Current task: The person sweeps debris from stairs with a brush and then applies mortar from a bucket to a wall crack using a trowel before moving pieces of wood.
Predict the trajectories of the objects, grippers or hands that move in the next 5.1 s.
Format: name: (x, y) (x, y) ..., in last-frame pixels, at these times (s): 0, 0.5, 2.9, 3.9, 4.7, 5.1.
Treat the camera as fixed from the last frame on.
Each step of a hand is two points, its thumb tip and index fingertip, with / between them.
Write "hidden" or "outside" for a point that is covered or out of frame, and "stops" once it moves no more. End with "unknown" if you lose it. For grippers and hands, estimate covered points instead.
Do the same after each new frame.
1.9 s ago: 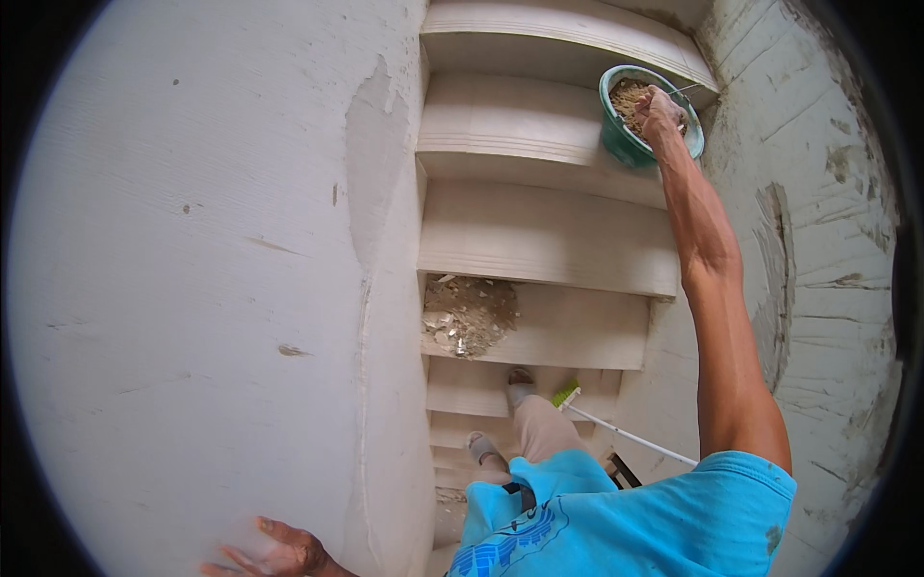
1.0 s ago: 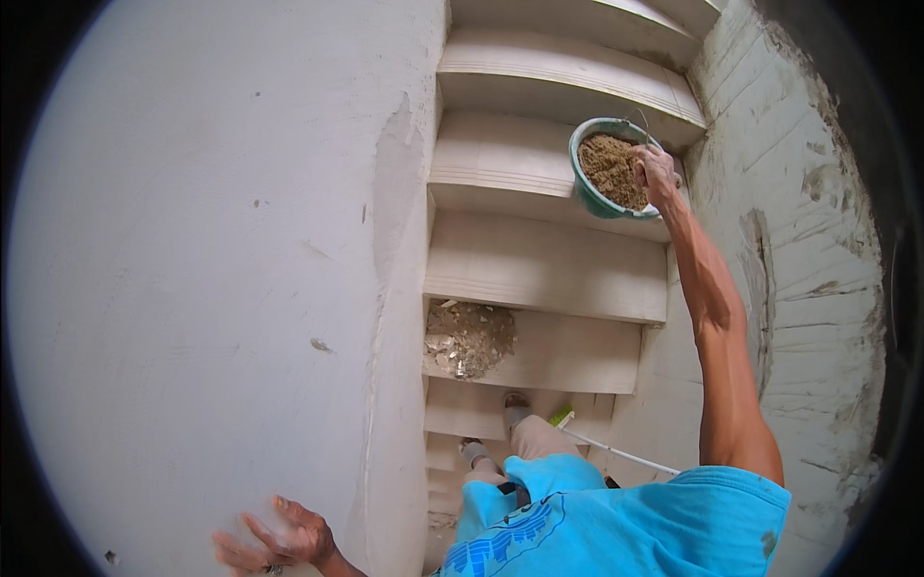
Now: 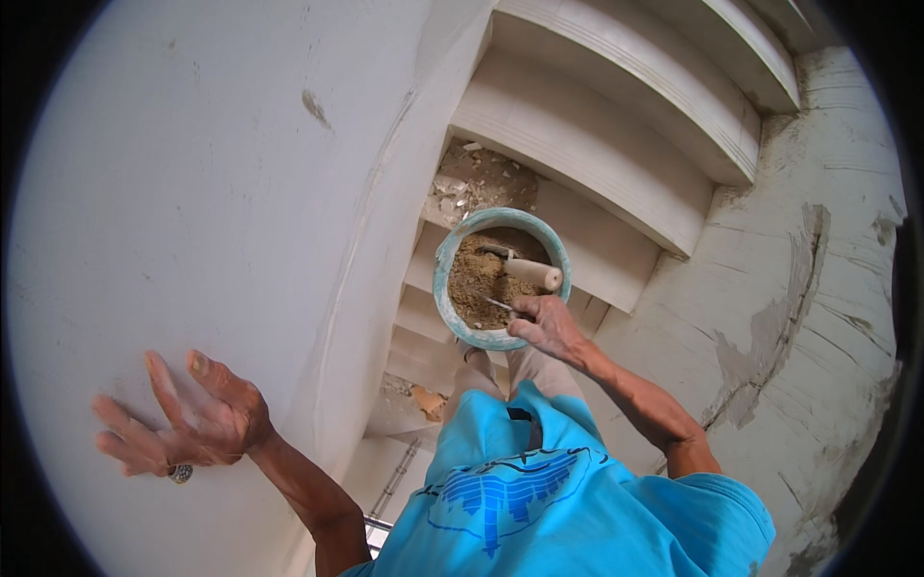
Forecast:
teal bucket of sand: (501, 280) (461, 323) (464, 284) stops
trowel with wooden handle: (513, 264) (462, 312) (473, 270) (465, 273) (469, 262) (463, 269)
left hand: (186, 346)/(152, 347) (185, 336)/(160, 342) (337, 415)/(324, 405) (462, 331)/(463, 324) (467, 316)/(470, 312) (467, 312)/(468, 310)
right hand: (516, 330)/(524, 324) (467, 378)/(471, 369) (468, 289)/(467, 288) (492, 273)/(491, 269) (509, 291)/(505, 281) (503, 293)/(497, 283)

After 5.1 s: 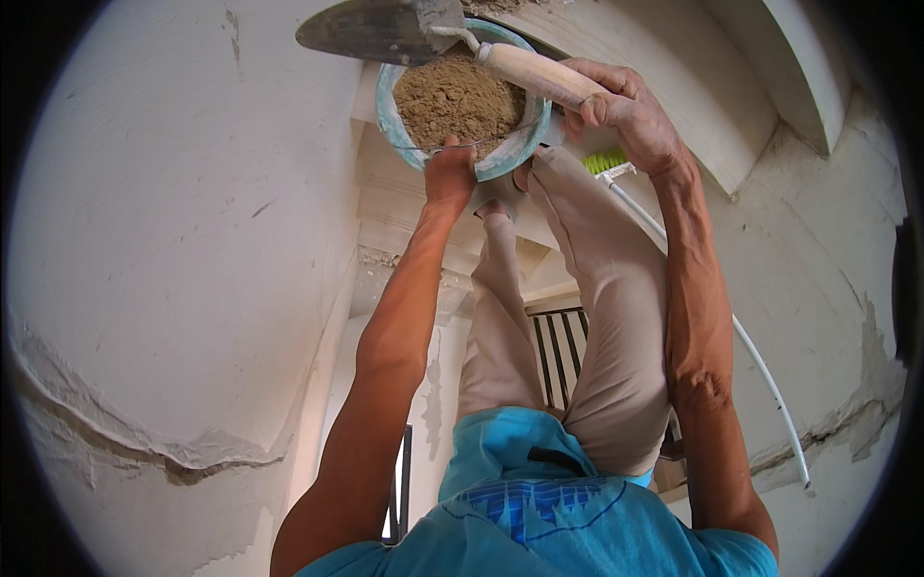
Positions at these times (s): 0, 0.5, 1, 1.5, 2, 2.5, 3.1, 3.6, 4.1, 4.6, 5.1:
trowel with wooden handle: (465, 46) (472, 33) (510, 37) (644, 17) (613, 16) (589, 4) (569, 69) (578, 79) (615, 72) (643, 41) outside
left hand: (468, 158)/(469, 155) (460, 171)/(464, 166) (449, 211)/(452, 201) outside (422, 165)/(417, 145) (402, 198)/(397, 180) (386, 200)/(383, 185) (387, 219)/(383, 202) (390, 235)/(387, 222) (405, 254)/(404, 242) (411, 274)/(411, 263)
right hand: (587, 112)/(552, 91) (590, 115)/(550, 78) (595, 108)/(574, 100) (642, 86)/(638, 75) (614, 62)/(609, 59) (601, 44)/(587, 36) (626, 142)/(602, 114) (620, 146)/(618, 105) (634, 136)/(627, 112) (647, 94)/(639, 91) (601, 32)/(594, 32)

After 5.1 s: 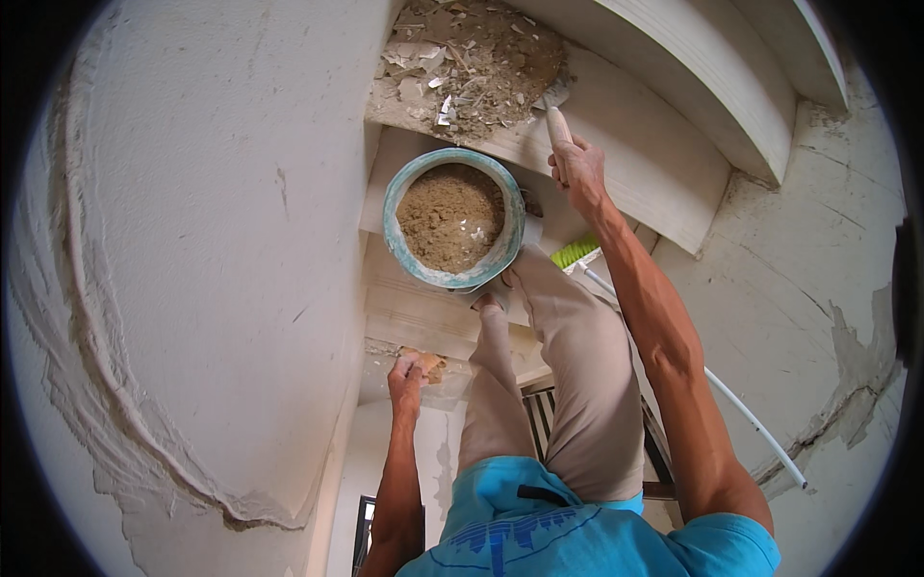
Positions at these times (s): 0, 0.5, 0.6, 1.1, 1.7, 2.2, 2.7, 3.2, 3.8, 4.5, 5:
teal bucket of sand: (453, 218) (453, 218) (453, 218) (453, 218) (453, 218) (453, 218) (453, 218) (453, 218) (453, 218) (453, 216) (443, 260)
trowel with wooden handle: (553, 108) (564, 125) (568, 129) (546, 185) (591, 137) (548, 109) (590, 140) (538, 196) (496, 208) (630, 222) (679, 248)
left hand: (419, 365)/(419, 355) (415, 357)/(414, 350) (417, 358)/(416, 351) (420, 359)/(419, 352) (423, 359)/(421, 352) (424, 361)/(422, 353) (426, 362)/(425, 352) (439, 334)/(428, 311) (437, 331)/(422, 306) (485, 294)/(473, 294) (465, 308)/(447, 315)
right hand: (558, 144)/(553, 143) (579, 172)/(568, 161) (584, 178)/(573, 166) (587, 239)/(570, 217) (604, 191)/(603, 170) (562, 156)/(561, 141) (599, 195)/(605, 173) (584, 246)/(577, 210) (565, 215)/(537, 200) (622, 286)/(622, 271) (654, 303)/(652, 285)

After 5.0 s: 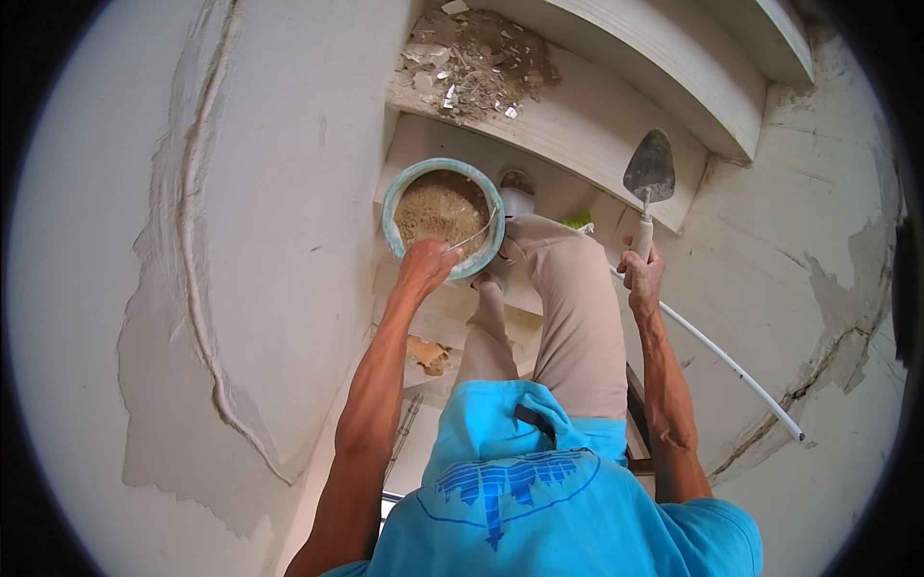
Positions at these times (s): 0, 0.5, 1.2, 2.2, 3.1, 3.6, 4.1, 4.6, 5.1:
teal bucket of sand: (443, 218) (406, 311) (428, 399) hidden hidden hidden (470, 405) stops
trowel with wooden handle: (647, 205) (633, 222) (631, 181) (573, 127) (491, 67) stops
left hand: (459, 254)/(444, 263) (423, 339)/(418, 345) (449, 427)/(451, 426) unknown
right hand: (628, 255)/(627, 242) (631, 273)/(638, 265) (650, 226)/(652, 227) (591, 149)/(593, 152) (573, 151)/(565, 152) (574, 143)/(561, 128) (477, 152)/(457, 147) (426, 263)/(397, 268) (283, 510)/(279, 529)

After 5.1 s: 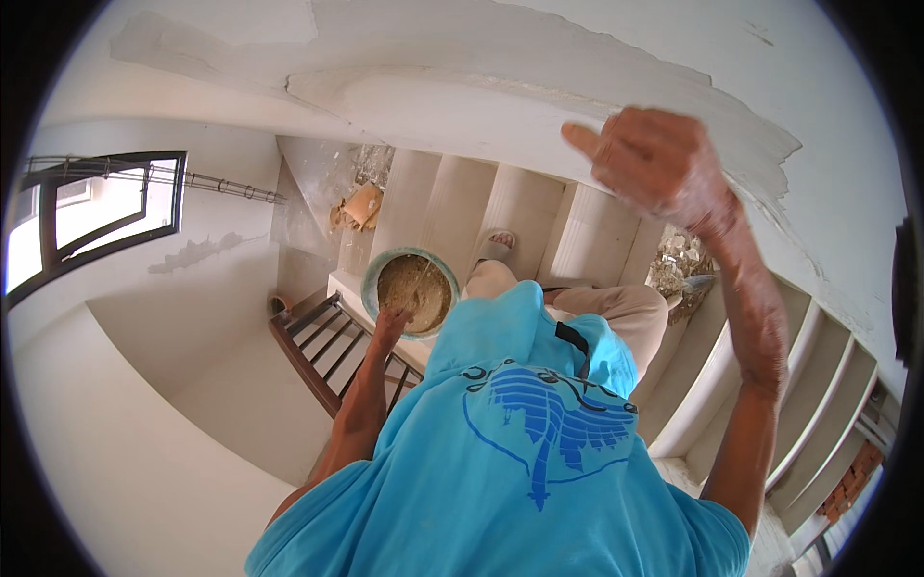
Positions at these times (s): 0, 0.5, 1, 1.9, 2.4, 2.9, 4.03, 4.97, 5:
teal bucket of sand: (410, 291) (412, 303) (407, 306) (420, 312) (410, 313) (388, 302) (382, 301) (356, 297) (355, 297)
left hand: (409, 315)/(409, 321) (414, 324)/(414, 333) (410, 329)/(411, 338) (417, 326)/(421, 336) (397, 329)/(401, 344) (395, 313)/(399, 318) (384, 313)/(394, 322) (364, 299)/(374, 303) (362, 299)/(372, 303)
right hand: (608, 162)/(583, 137) (637, 85)/(614, 62) (643, 78)/(615, 53) (628, 73)/(599, 42) (636, 89)/(613, 61) (442, 87)/(434, 72) (391, 139)/(377, 142) (325, 151)/(323, 154) (325, 152)/(323, 155)

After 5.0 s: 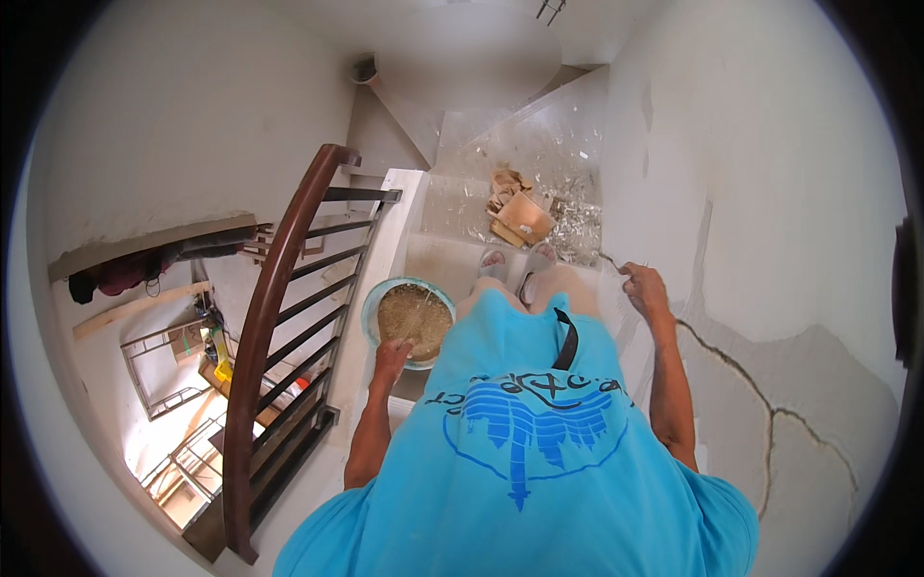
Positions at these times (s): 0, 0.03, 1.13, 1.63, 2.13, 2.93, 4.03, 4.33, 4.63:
teal bucket of sand: (409, 323) (409, 321) (415, 281) (426, 249) (450, 183) (440, 81) (500, 70) (511, 71) (520, 72)
left hand: (411, 344)/(407, 354) (410, 342)/(407, 352) (436, 296)/(433, 308) (447, 269)/(442, 279) (443, 197)/(443, 212) (448, 80)/(452, 88) (524, 167)/(522, 170) (546, 194)/(534, 198) (528, 202)/(510, 200)
right hand: (629, 284)/(624, 272) (626, 278)/(621, 267) (562, 139)/(555, 135) (531, 82)/(523, 82) (585, 89)/(578, 91) (462, 73)/(459, 86) (501, 52)/(504, 54) (515, 48)/(516, 51) (528, 45)/(528, 49)

